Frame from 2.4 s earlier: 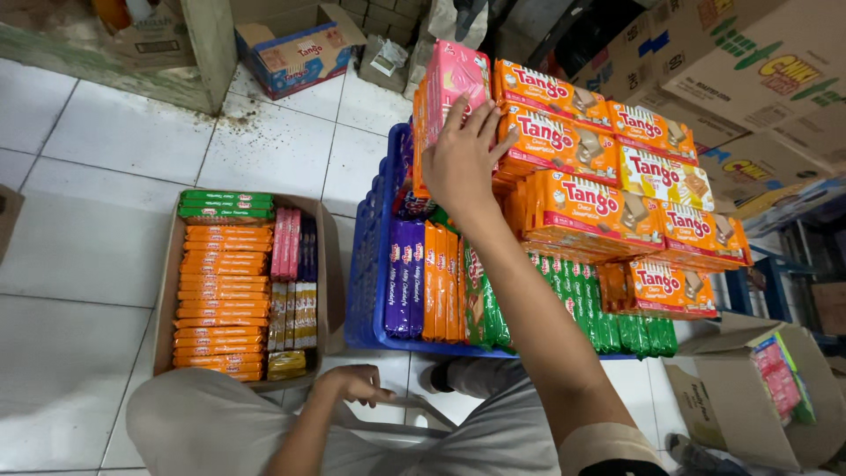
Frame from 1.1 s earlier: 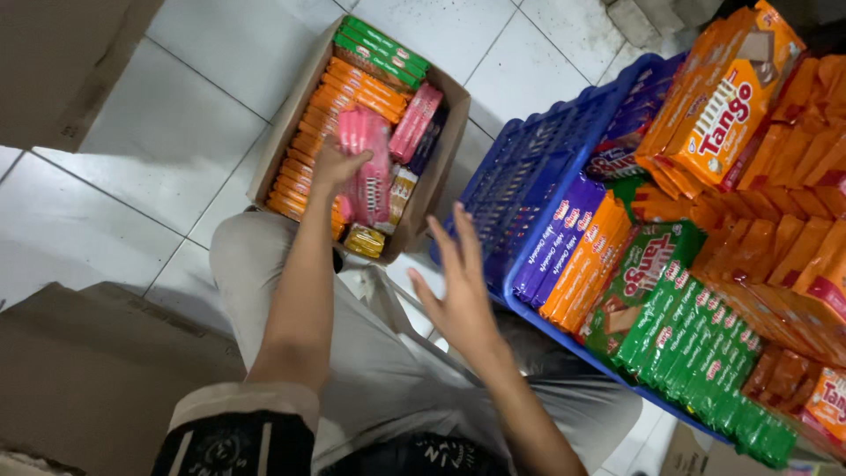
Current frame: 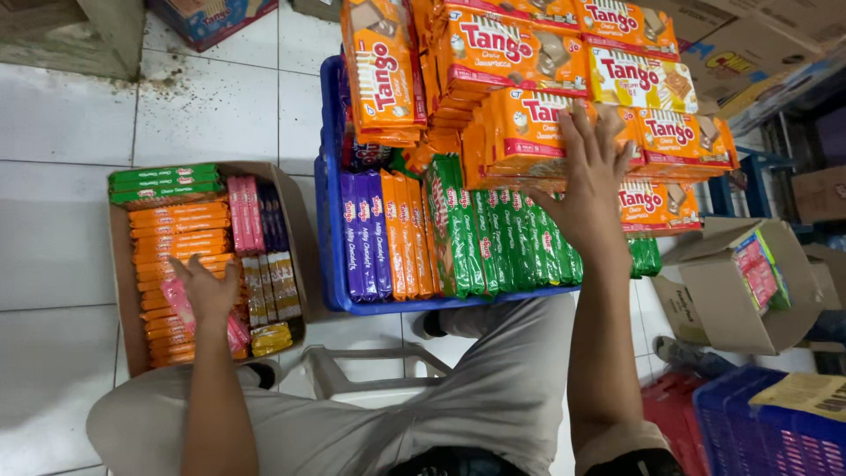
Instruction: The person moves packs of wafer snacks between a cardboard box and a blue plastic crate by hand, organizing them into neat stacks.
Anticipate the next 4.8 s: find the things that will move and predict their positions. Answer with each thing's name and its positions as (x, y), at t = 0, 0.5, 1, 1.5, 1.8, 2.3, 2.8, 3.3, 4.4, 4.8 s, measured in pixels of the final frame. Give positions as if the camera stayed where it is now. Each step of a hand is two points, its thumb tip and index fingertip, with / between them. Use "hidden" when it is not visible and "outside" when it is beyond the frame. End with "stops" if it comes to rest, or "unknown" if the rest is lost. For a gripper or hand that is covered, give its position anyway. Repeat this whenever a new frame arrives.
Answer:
pink wafer pack bundle: (206, 312) (189, 314) stops
orange Tango wafer bundle: (549, 132) (559, 155) (329, 339) (238, 263) (180, 253) (194, 241) (188, 241) (166, 241) stops
orange Tango wafer bundle: hidden hidden (522, 151) (522, 151) (522, 151) (522, 151) (522, 151) (522, 151) (359, 338) (270, 348)
left hand: (234, 272)/(197, 266) (243, 261)/(230, 250) (216, 304)/(314, 293) (204, 295)/(205, 258) (165, 246)/(148, 264) (196, 238)/(164, 266) (194, 245)/(152, 262) (236, 231)/(211, 222) (232, 306)/(340, 303) (266, 345)/(285, 325)
right hand: (529, 194)/(564, 119) (531, 205)/(567, 158) (335, 357)/(318, 343) (289, 330)/(264, 285) (365, 305)/(366, 260) (405, 288)/(406, 248) (442, 277)/(447, 236) (524, 224)/(553, 180) (394, 357)/(385, 362) (296, 391)/(269, 378)

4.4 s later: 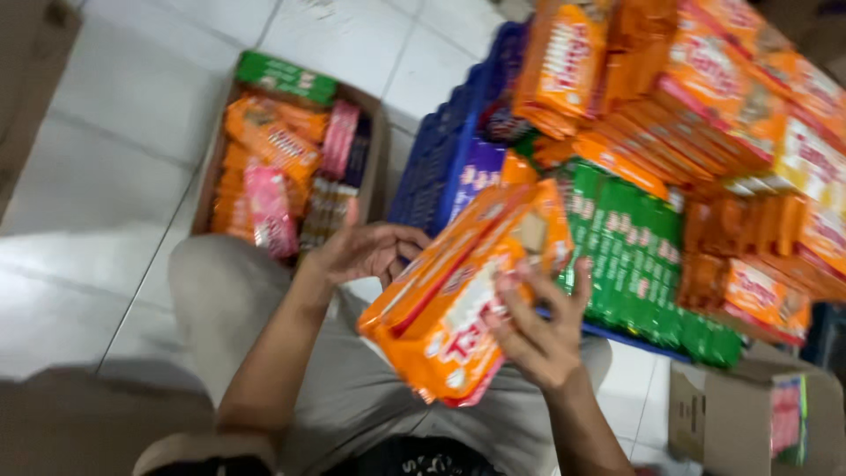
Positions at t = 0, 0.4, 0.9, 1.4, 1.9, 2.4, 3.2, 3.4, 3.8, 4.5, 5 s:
orange Tango wafer bundle: (463, 291) (358, 265) (269, 198) (265, 212) (272, 223) (272, 223) (272, 223) (272, 223) (272, 223) (272, 223) hidden
orange Tango wafer bundle: (809, 238) (809, 238) (809, 238) (809, 238) (809, 238) (801, 241) (538, 304) (439, 283) (249, 161) (261, 196) (276, 203)
left hand: (347, 212)/(432, 253) (352, 261)/(367, 251) (300, 193)/(233, 185) (271, 204)/(253, 211) (295, 208)/(238, 192) (300, 215)/(272, 197) (494, 373)/(500, 274) (411, 318)/(421, 269) (249, 187)/(237, 176) (273, 216)/(260, 215) (279, 235)/(284, 219)
right hand: (488, 323)/(481, 323) (369, 314)/(353, 291) (480, 295)/(493, 256) (629, 309)/(657, 292) (805, 348)/outside (780, 279)/(842, 250) (553, 355)/(530, 346) (470, 328)/(461, 307) (497, 283)/(530, 244) (584, 312)/(623, 288) (716, 352)/(760, 345)

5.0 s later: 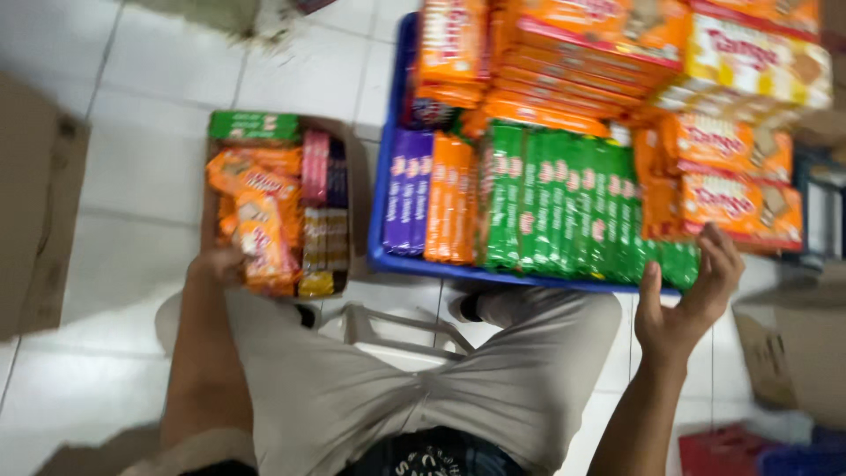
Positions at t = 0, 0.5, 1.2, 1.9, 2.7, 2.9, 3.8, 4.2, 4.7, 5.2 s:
orange Tango wafer bundle: (734, 209) (742, 210) (695, 240) (374, 292) (211, 165) (237, 165) (271, 159) (266, 151) stops
orange Tango wafer bundle: (727, 143) (727, 143) (727, 143) (727, 143) (727, 143) (727, 143) (727, 143) (727, 143) (727, 143) (714, 157)
left hand: (270, 263)/(275, 248) (267, 261)/(266, 248) (245, 230)/(234, 238) (339, 327)/(347, 284) (199, 164)/(192, 173) (234, 160)/(212, 179) (251, 162)/(219, 173) (250, 171)/(229, 154) (317, 235)/(292, 207) (319, 257)/(304, 236)
right hand: (662, 270)/(701, 251) (662, 238)/(765, 203) (664, 276)/(747, 241) (375, 391)/(360, 332) (487, 280)/(499, 245) (481, 273)/(491, 235) (508, 271)/(523, 233) (621, 237)/(668, 211) (644, 185)/(768, 143) (641, 194)/(737, 146)

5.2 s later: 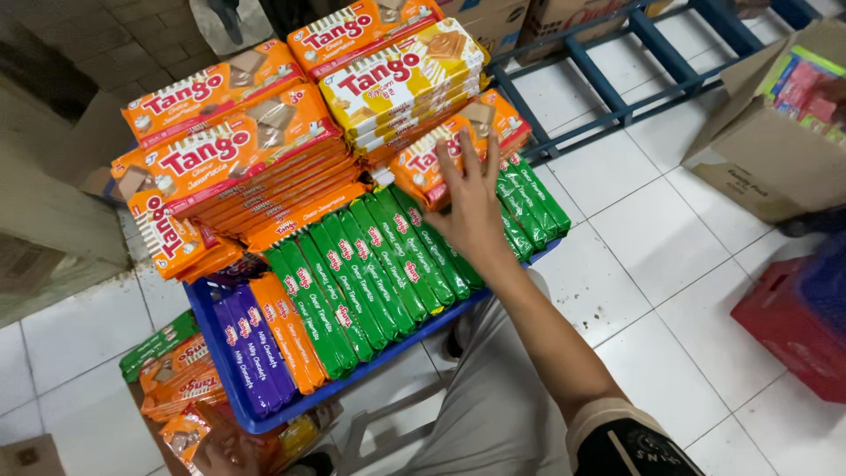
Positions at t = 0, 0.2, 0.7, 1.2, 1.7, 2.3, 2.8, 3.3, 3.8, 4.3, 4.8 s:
orange Tango wafer bundle: (459, 148) (440, 203) outside outside outside outside (180, 475) outside stops
orange Tango wafer bundle: (227, 148) (227, 148) (227, 148) (227, 148) (227, 148) (227, 148) (227, 148) (227, 148) (246, 158) (140, 285) (135, 455)
left hand: (248, 442)/(220, 437) (225, 436)/(215, 441) outside/(211, 475) outside outside outside outside (172, 471)/outside (121, 460)/(92, 473) (121, 444)/(91, 440) outside/(134, 449)
right hand: (426, 220)/(441, 149) (416, 270)/(441, 201) outside outside (268, 445)/(251, 422) (302, 417)/(287, 398) (327, 388)/(312, 366) (290, 254)/(253, 211) (275, 207)/(221, 162) (193, 360)/(159, 296) (136, 473)/(157, 425)

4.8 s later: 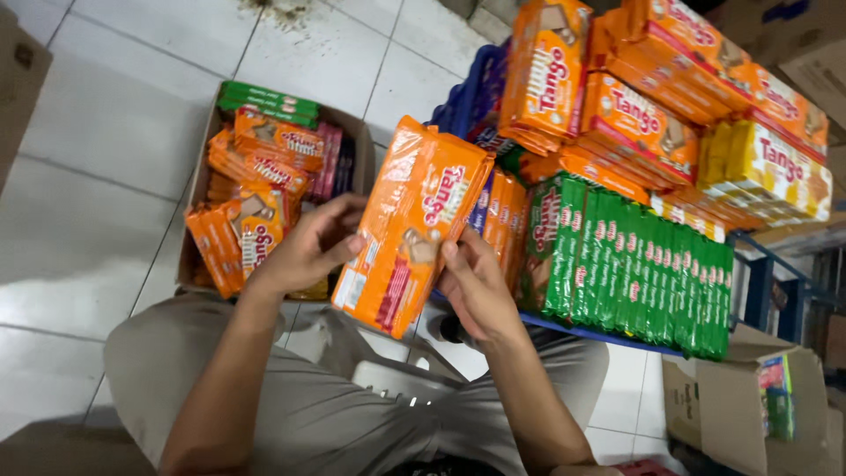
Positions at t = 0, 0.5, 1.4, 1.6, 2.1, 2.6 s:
orange Tango wafer bundle: (412, 225) (355, 238) (231, 146) (236, 149) (247, 164) (252, 162)
left hand: (366, 247)/(383, 212) (327, 235)/(349, 214) (217, 142)/(209, 149) (229, 146)/(212, 163) (254, 157)/(213, 180) (248, 150)/(203, 167)
right hand: (446, 250)/(434, 217) (354, 267)/(371, 225) (422, 398)/(406, 360) (439, 394)/(423, 362) (442, 380)/(427, 352) (478, 385)/(461, 350)

